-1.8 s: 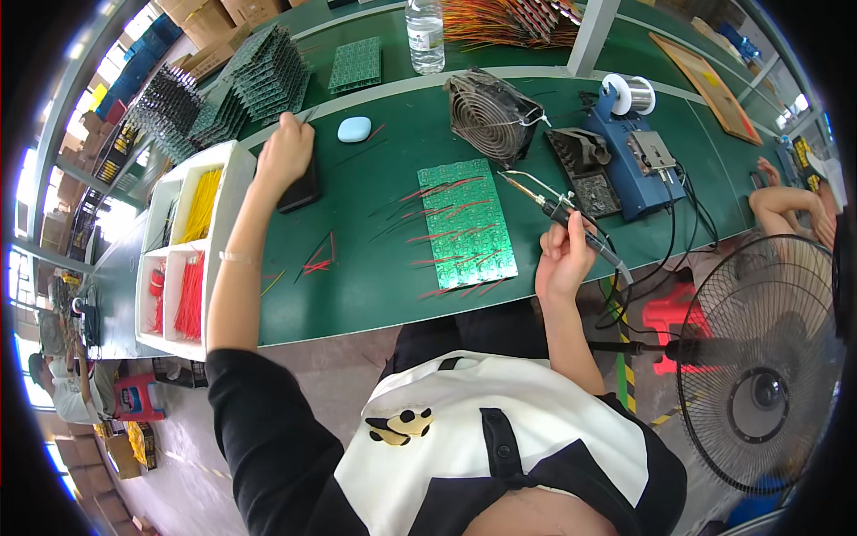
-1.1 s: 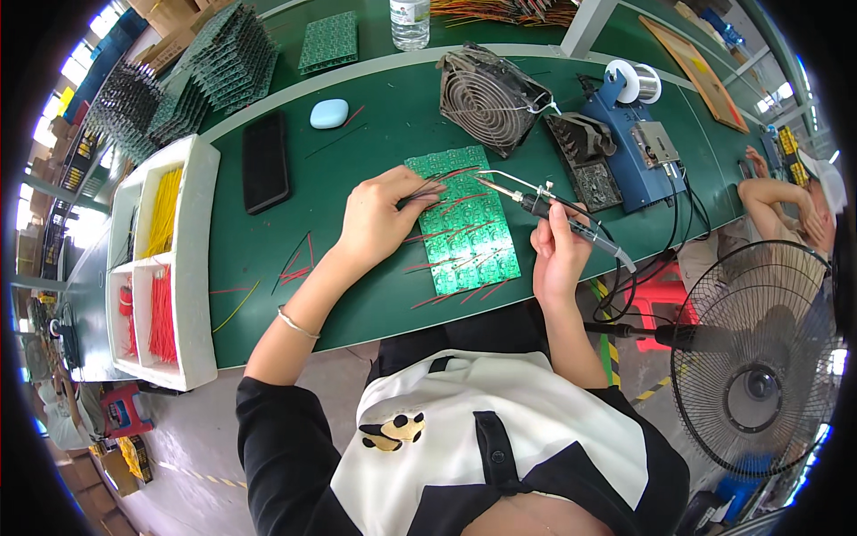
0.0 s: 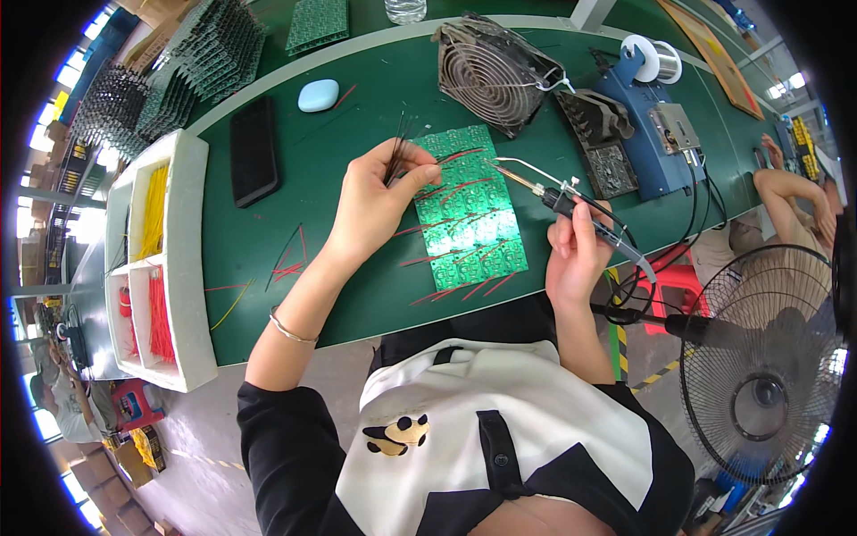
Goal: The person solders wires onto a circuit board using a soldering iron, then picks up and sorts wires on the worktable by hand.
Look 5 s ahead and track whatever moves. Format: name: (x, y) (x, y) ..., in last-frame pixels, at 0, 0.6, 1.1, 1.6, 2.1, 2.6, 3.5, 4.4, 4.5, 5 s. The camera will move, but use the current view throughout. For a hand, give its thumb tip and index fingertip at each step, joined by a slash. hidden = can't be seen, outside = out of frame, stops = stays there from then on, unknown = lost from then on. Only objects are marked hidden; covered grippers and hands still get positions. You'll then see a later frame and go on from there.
soldering iron: (565, 205) (567, 211) (561, 212) (552, 213) (553, 212) (550, 211) (549, 212) (561, 204) (564, 207) (571, 190)
bunch of black wires: (396, 155) (419, 151) (432, 183) (434, 188) (436, 191) (436, 192) (437, 194) (415, 194) (402, 200) (417, 192)
left hand: (433, 162)/(429, 164) (436, 158)/(433, 178) (443, 186)/(438, 183) (449, 190)/(437, 188) (453, 188)/(441, 184) (454, 189)/(443, 187) (449, 193)/(440, 189) (437, 186)/(428, 188) (423, 190)/(414, 196) (438, 187)/(432, 188)
right hand: (582, 206)/(578, 210) (584, 215)/(582, 215) (574, 215)/(574, 210) (564, 211)/(566, 210) (564, 211)/(566, 211) (562, 210)/(564, 211) (557, 212)/(563, 210) (554, 205)/(564, 198) (547, 208)/(558, 198) (551, 185)/(552, 170)

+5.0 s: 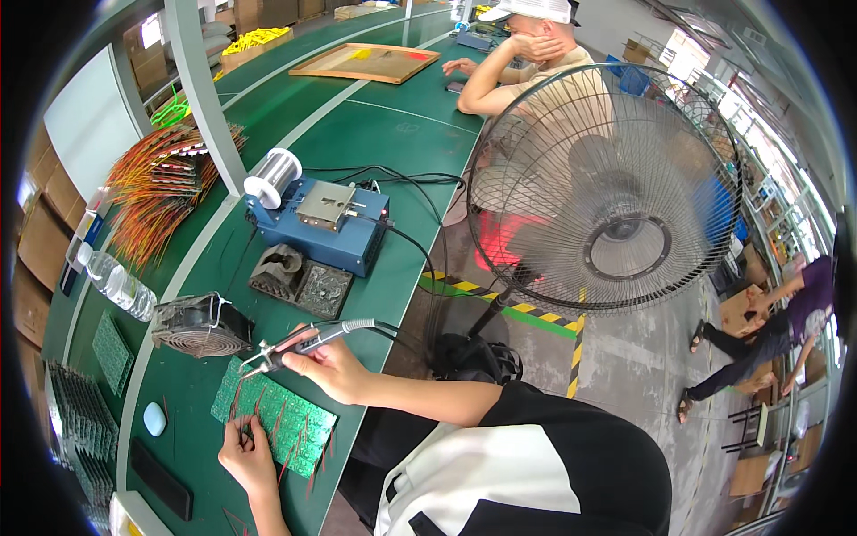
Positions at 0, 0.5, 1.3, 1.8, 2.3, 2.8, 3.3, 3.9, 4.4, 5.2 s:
soldering iron: (297, 348) (311, 358) (301, 370) (302, 369) (320, 320) (324, 313) (320, 314) (315, 316) (325, 317) (319, 345)
bunch of black wires: (245, 437) (256, 425) (259, 423) (262, 424) (256, 420) (194, 422) (215, 416) hidden hidden (253, 428)
left hand: (251, 422)/(249, 425) (262, 418)/(255, 415) (262, 419)/(256, 415) (265, 422)/(259, 416) (259, 419)/(254, 412) (199, 421)/(195, 429) (230, 399)/(229, 400) unknown
right hand: (282, 363)/(275, 352) (308, 352)/(305, 352) (302, 368)/(298, 365) (305, 364)/(300, 361) (332, 315)/(324, 311) (334, 304)/(323, 305) (330, 303)/(322, 308) (322, 306)/(315, 311) (336, 309)/(330, 312) (322, 342)/(318, 339)

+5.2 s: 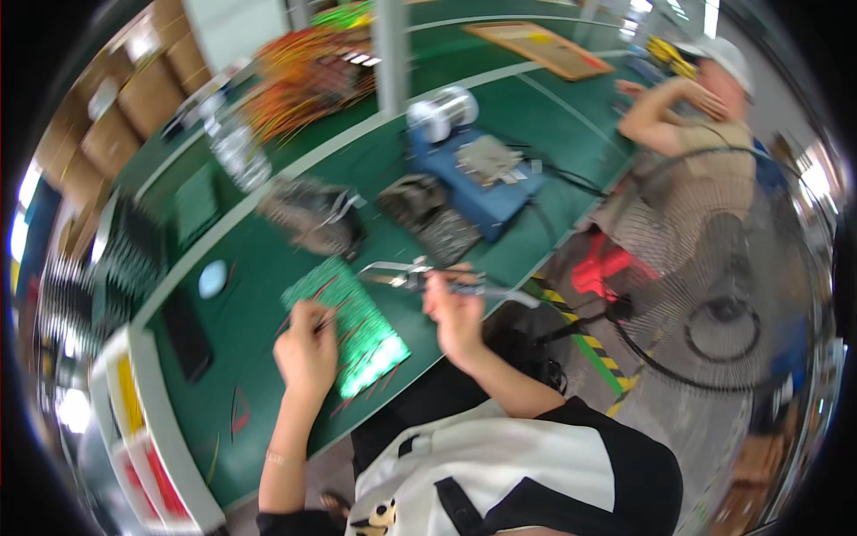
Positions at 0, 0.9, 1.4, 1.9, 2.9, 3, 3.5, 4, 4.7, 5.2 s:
soldering iron: (431, 281) (544, 221) (500, 223) (423, 260) (423, 274) (424, 279) (426, 285) (423, 285) (424, 285) (430, 276)
bunch of black wires: (319, 326) (286, 297) (275, 339) (304, 311) (354, 317) (355, 318) (355, 319) (355, 318) (355, 319) (328, 320)
left hand: (329, 318)/(323, 314) (295, 302)/(303, 296) (290, 338)/(293, 333) (317, 305)/(312, 302) (348, 314)/(346, 314) (348, 312)/(345, 315) (348, 317)/(345, 313) (348, 318)/(344, 312) (348, 319)/(345, 313) (335, 313)/(330, 308)
right hand: (436, 280)/(432, 276) (569, 237)/(542, 228) (537, 222)/(524, 243) (438, 257)/(436, 259) (432, 275)/(430, 269) (432, 276)/(430, 273) (433, 277)/(434, 276) (432, 280)/(433, 280) (433, 282)/(430, 282) (431, 271)/(430, 273)

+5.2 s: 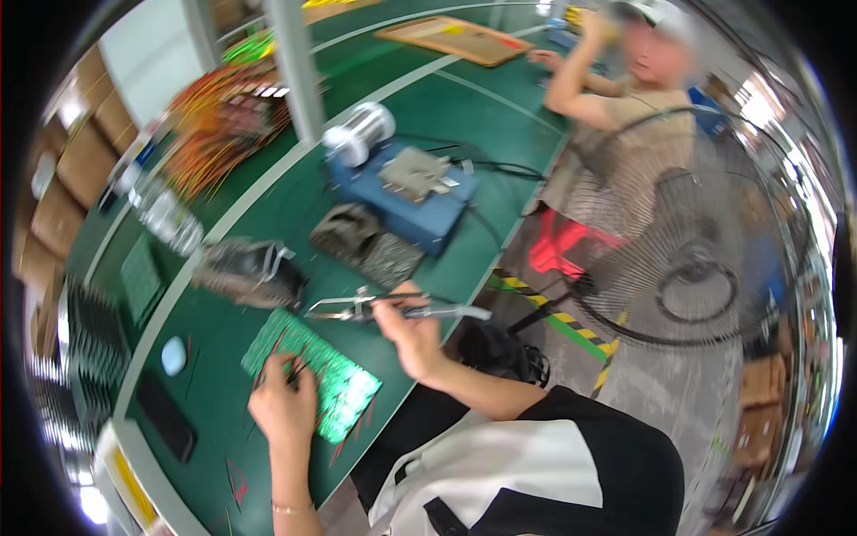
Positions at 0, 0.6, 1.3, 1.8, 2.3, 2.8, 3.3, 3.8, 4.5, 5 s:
soldering iron: (382, 311) (396, 302) (390, 305) (392, 305) (379, 328) (362, 344) (362, 345) (368, 339) (352, 356) (346, 364)
bunch of black wires: (293, 375) hidden hidden hidden (247, 454) (261, 439) (275, 424) (286, 412) (290, 420) (291, 423)
left hand: (299, 366)/(292, 363) (323, 526)/(320, 526) (300, 506)/(298, 504) outside (249, 443)/(251, 450) (272, 435)/(271, 441) (289, 415)/(282, 408) (293, 411)/(288, 408) stops
right hand: (381, 307)/(381, 307) (390, 298)/(391, 306) (383, 301)/(385, 307) (393, 300)/(393, 302) (378, 324)/(383, 330) (361, 340)/(363, 339) (373, 336)/(373, 338) (376, 341)/(376, 322) (358, 341)/(355, 338) (351, 352)/(346, 347)

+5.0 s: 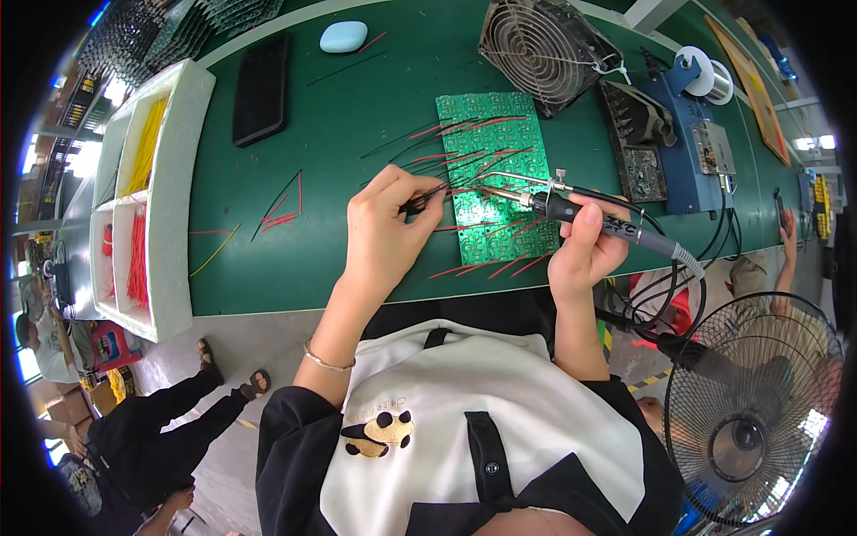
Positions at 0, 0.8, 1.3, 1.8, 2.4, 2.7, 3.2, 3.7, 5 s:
soldering iron: (565, 210) (563, 210) (563, 210) (562, 209) (569, 214) (561, 213) (561, 212) (559, 209) (590, 201)
left hand: (434, 199)/(436, 187) (435, 197)/(436, 186) (435, 199)/(437, 187) (435, 200)/(435, 187) (437, 195)/(434, 189) (435, 197)/(433, 190) (434, 199)/(435, 188) (434, 198)/(436, 189) (442, 178)/(438, 169)

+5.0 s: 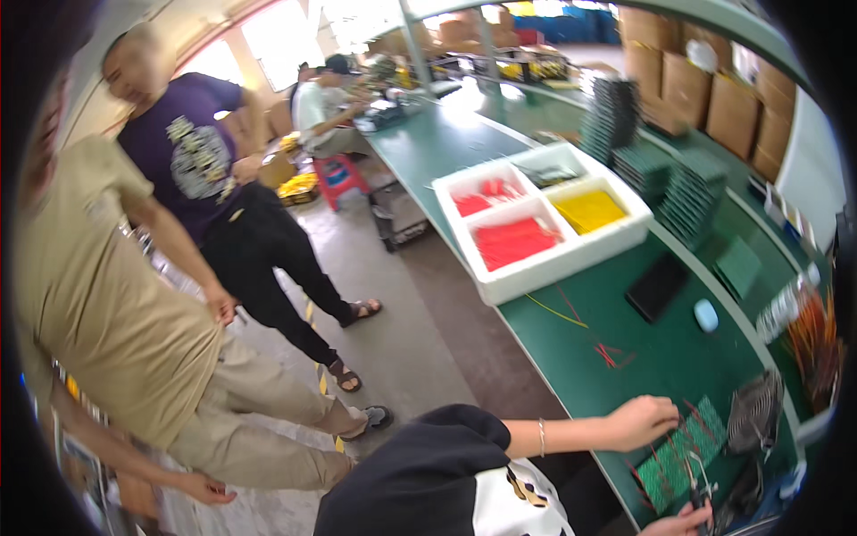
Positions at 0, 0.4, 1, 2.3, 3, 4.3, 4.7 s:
soldering iron: (698, 498) (709, 497) (725, 494) (699, 505) (693, 499) stops
bunch of black wires: hidden hidden (683, 416) (647, 373) (657, 435) stops
left hand: (672, 424)/(674, 418) (675, 391)/(675, 386) (686, 420)/(683, 412) (657, 377)/(649, 376) (660, 441)/(662, 436) (653, 442)/(658, 436) (652, 444)/(658, 437)

